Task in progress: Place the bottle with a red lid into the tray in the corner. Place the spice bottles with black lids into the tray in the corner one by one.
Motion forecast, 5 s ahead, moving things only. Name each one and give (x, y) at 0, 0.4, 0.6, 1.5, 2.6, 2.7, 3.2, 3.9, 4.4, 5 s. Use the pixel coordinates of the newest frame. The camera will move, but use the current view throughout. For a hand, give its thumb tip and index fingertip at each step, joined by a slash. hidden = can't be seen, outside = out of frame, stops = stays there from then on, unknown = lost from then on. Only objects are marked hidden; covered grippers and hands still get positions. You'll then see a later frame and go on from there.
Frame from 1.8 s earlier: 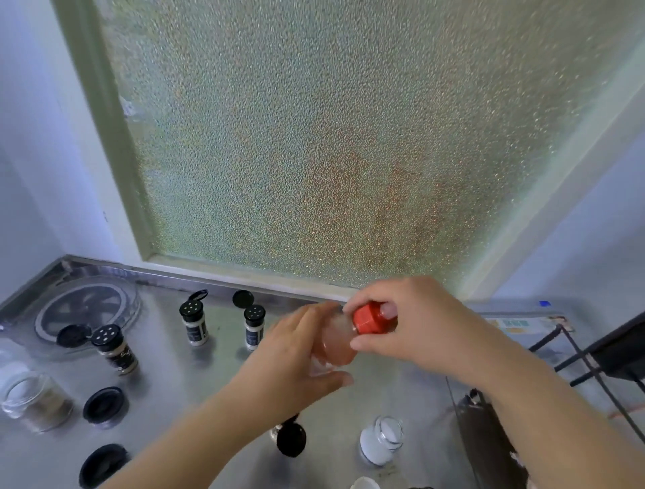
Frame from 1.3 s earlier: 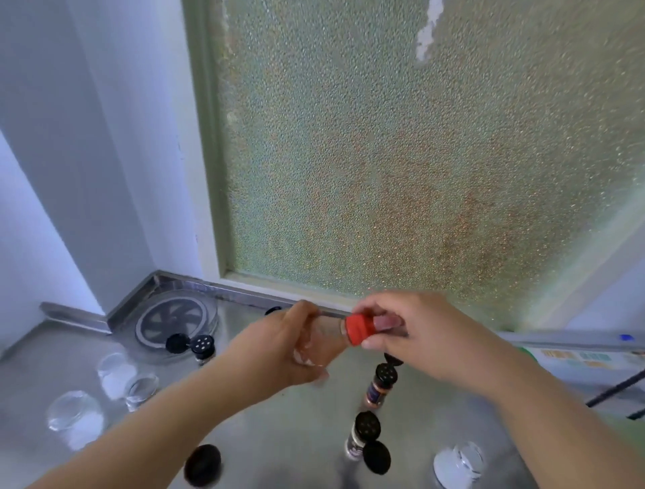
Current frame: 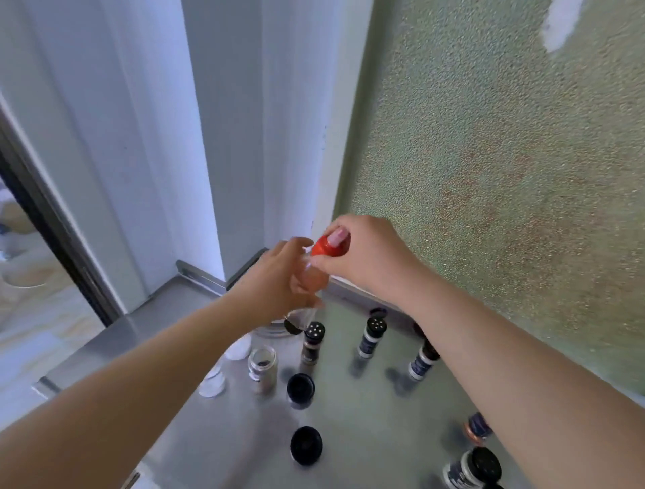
squeeze bottle with red lid: (319, 262) (247, 265) (246, 280) (262, 278) stops
black-lidded shaker of brown spice: (312, 343) (312, 343) (312, 343) (310, 341) (373, 269) (384, 276) (465, 234) (469, 236) (448, 261) (417, 260)
left hand: (323, 303)/(313, 241) (221, 271)/(227, 244) (211, 273)/(221, 250) (257, 305)/(267, 285) (387, 285)/(393, 251) (401, 287)/(405, 250) (490, 251)/(512, 220) (490, 276)/(492, 223) (467, 298)/(476, 256) (436, 295)/(438, 254)
right hand: (312, 261)/(323, 247) (254, 266)/(262, 252) (257, 278)/(257, 267) (303, 346)/(306, 320) (382, 279)/(386, 241) (397, 275)/(402, 237) (492, 240)/(509, 203) (504, 259)/(493, 230) (497, 251)/(478, 263) (451, 282)/(441, 239)

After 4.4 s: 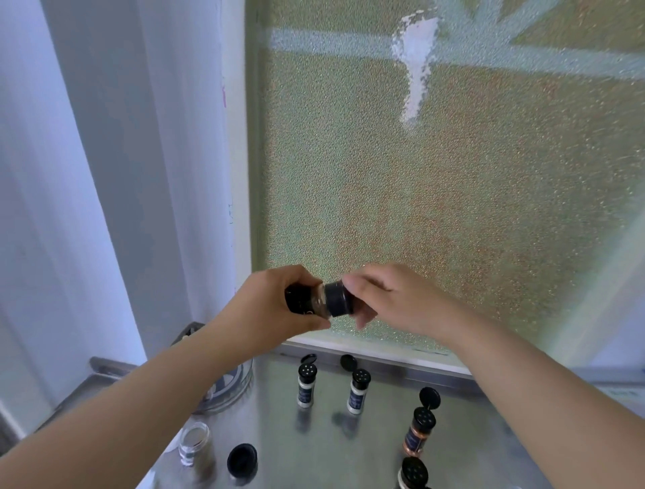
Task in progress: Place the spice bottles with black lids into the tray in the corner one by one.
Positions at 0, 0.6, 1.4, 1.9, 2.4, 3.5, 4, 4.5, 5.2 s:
black-lidded shaker of brown spice: (319, 299) (299, 303) (228, 333) (214, 375) hidden hidden (214, 382) stops
black-lidded shaker of pale spice: (306, 385) (306, 385) (306, 385) (306, 385) (306, 385) (296, 319) (276, 295) (292, 312) (276, 326)
left hand: (329, 324)/(325, 292) (311, 327)/(307, 296) (224, 357)/(219, 315) (175, 353)/(178, 342) (243, 360)/(247, 344) (303, 330)/(298, 313) (285, 305)/(280, 291) (298, 330)/(302, 301) (286, 345)/(291, 321)
right hand: (337, 286)/(336, 296) (317, 315)/(309, 284) (222, 335)/(225, 305) (212, 373)/(213, 359) (268, 366)/(273, 339) (311, 299)/(305, 290) (305, 302)/(293, 279) (305, 301)/(317, 318) (292, 342)/(281, 304)

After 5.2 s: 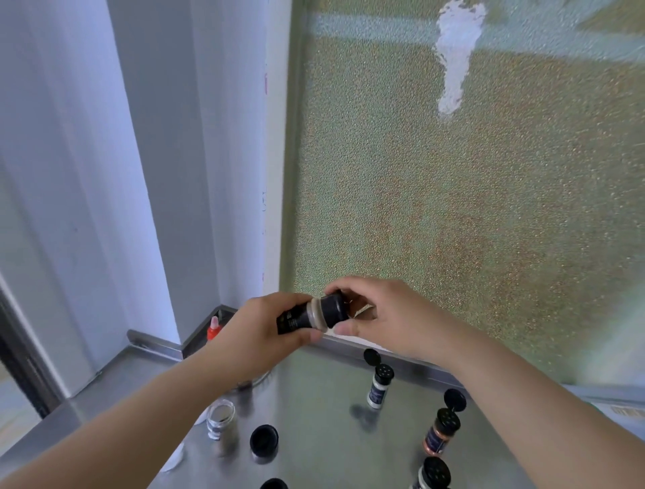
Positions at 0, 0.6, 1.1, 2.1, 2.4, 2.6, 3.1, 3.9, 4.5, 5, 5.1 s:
black-lidded shaker of pale spice: (312, 314) (289, 333) (261, 337) (262, 345) stops
black-lidded shaker of pale spice: (379, 386) (379, 386) (379, 386) (379, 386) (379, 386) (377, 382) (375, 376) (377, 316) (358, 289) (361, 309) (358, 309)
left hand: (321, 332)/(327, 309) (300, 348)/(292, 318) (230, 329)/(238, 317) (255, 330)/(261, 319) (307, 343)/(312, 330) (315, 358)/(320, 344) (347, 377)/(348, 358) (380, 324)/(387, 306) (362, 305)/(367, 295) (359, 327)/(368, 305) (359, 327)/(366, 303)
right hand: (329, 330)/(318, 292) (289, 324)/(290, 290) (261, 337)/(258, 324) (273, 343)/(272, 313) (368, 363)/(382, 345) (372, 385)/(382, 373) (372, 373)/(379, 358) (398, 294)/(394, 267) (395, 306)/(377, 280) (368, 298)/(376, 318) (374, 290)/(373, 314)

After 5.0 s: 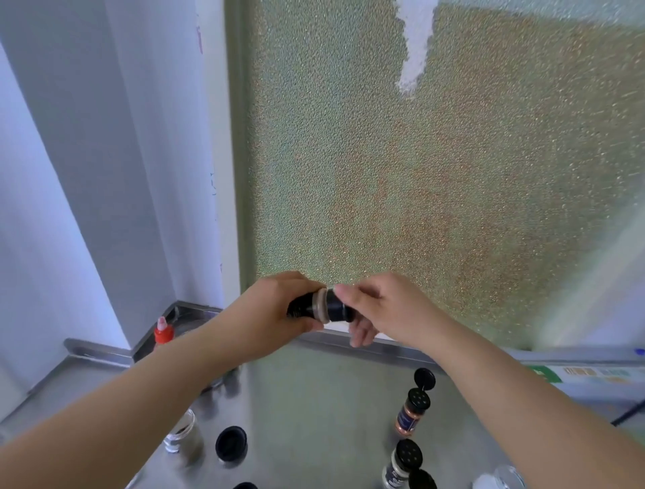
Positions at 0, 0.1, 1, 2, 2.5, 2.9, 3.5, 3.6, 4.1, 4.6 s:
black-lidded shaker of pale spice: (321, 305) (317, 305) (304, 295) (193, 307) (190, 336) stops
black-lidded shaker of orange spice: (412, 412) (412, 412) (412, 412) hidden hidden hidden (416, 406) (416, 407) (396, 352) (348, 299)
left hand: (321, 324)/(331, 297) (321, 324)/(329, 296) (314, 316)/(320, 284) (158, 328)/(162, 322) (132, 333)/(142, 317) (242, 332)/(250, 311) (382, 392)/(385, 368) (375, 395)/(379, 372) (387, 370)/(378, 340) (357, 298)/(365, 267)
right hand: (329, 291)/(340, 310) (334, 283)/(336, 306) (318, 315)/(309, 269) (196, 306)/(190, 285) (185, 336)/(185, 319) (277, 340)/(275, 315) (409, 400)/(423, 405) (408, 402)/(413, 406) (401, 344)/(397, 347) (355, 281)/(358, 259)

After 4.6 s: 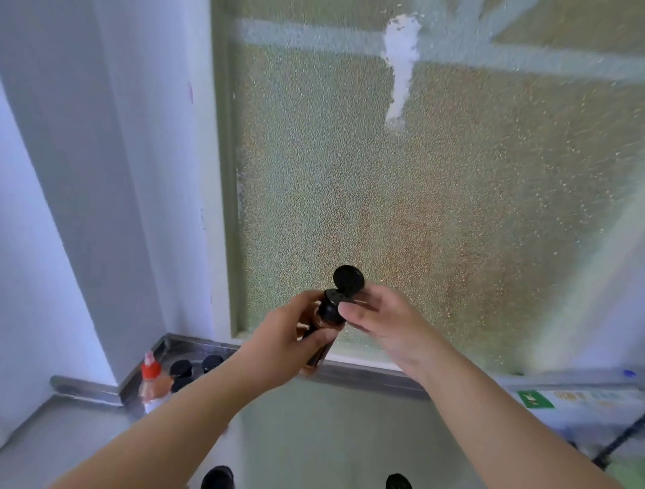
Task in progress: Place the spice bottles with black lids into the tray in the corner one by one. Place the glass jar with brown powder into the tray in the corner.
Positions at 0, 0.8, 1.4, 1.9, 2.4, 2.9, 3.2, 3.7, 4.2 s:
black-lidded shaker of orange spice: (322, 331) (290, 308) (286, 321) (253, 324) (174, 328) (193, 348) (197, 360) stops
glass jar with brown powder: (165, 476) (165, 476) (165, 476) (165, 476) (165, 476) (165, 476) (165, 476) (165, 476) (186, 448)
left hand: (333, 329)/(338, 299) (301, 327)/(300, 283) (291, 339)/(292, 303) (261, 341)/(257, 308) (177, 349)/(171, 299) (121, 352)/(123, 329) (130, 363)/(134, 342) (131, 414)/(139, 389) (158, 462)/(164, 423)
right hand: (329, 313)/(335, 291) (302, 319)/(286, 274) (291, 309)/(289, 310) (259, 333)/(253, 294) (171, 321)/(177, 300) (186, 346)/(189, 332) (189, 363)/(191, 342) (153, 481)/(152, 439) (167, 460)/(181, 427)

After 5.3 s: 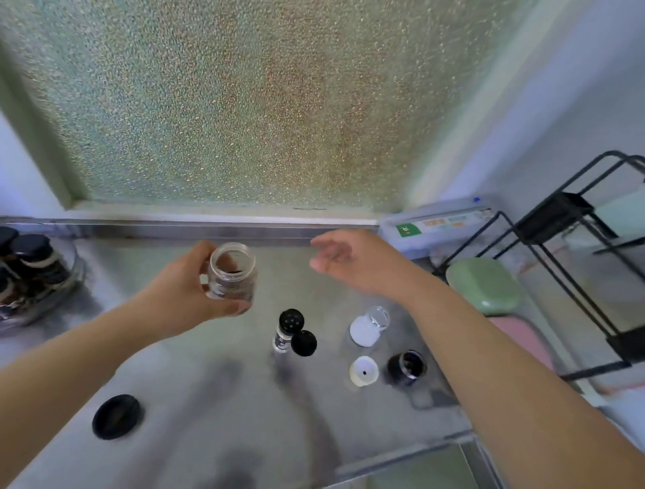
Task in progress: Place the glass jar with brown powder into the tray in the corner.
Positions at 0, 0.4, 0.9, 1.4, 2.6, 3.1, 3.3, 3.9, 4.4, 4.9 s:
glass jar with brown powder: (231, 274) (86, 284) outside outside outside outside outside outside outside outside
silver and black jar lid: (117, 416) (117, 416) (114, 418) outside (13, 167) outside (14, 200) outside outside outside
left hand: (254, 313)/(234, 268) (103, 322)/(79, 266) outside outside outside outside outside outside outside outside
right hand: (307, 264)/(307, 245) (153, 293)/(152, 270) (121, 433)/(78, 411) outside (9, 225)/outside outside outside outside outside outside

